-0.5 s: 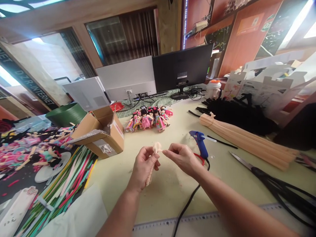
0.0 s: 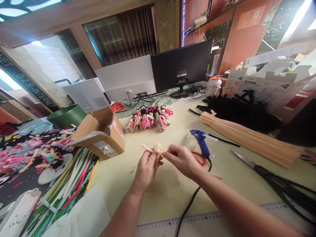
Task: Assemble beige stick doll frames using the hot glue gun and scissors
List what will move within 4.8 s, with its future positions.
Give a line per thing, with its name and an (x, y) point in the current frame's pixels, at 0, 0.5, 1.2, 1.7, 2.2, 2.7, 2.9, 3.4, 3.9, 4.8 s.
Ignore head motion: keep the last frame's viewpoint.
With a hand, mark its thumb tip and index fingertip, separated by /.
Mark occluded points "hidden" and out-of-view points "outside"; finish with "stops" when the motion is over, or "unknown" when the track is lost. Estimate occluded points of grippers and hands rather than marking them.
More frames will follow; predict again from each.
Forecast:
beige pipe-cleaner doll frame: (157, 152) (156, 152) (144, 148) (143, 146) (145, 148) (147, 149) (147, 149) (147, 149) (148, 149) (146, 153)
blue hot glue gun: (201, 140) (201, 140) (204, 139) (193, 127) (179, 152) (179, 152) (179, 151) (179, 151) (179, 151) (181, 143)
left hand: (156, 151)/(159, 152) (156, 150)/(158, 154) (140, 143)/(144, 146) (141, 140)/(145, 144) (142, 141)/(148, 147) (145, 143)/(151, 146) (144, 143)/(151, 147) (144, 143)/(151, 147) (144, 144)/(151, 147) (145, 145)/(148, 154)
right hand: (164, 153)/(172, 160) (163, 153)/(171, 161) (196, 141)/(199, 141) (183, 134)/(179, 131) (171, 159)/(175, 162) (170, 157)/(173, 161) (170, 157)/(174, 161) (170, 157)/(176, 162) (171, 157)/(179, 162) (174, 145)/(178, 158)

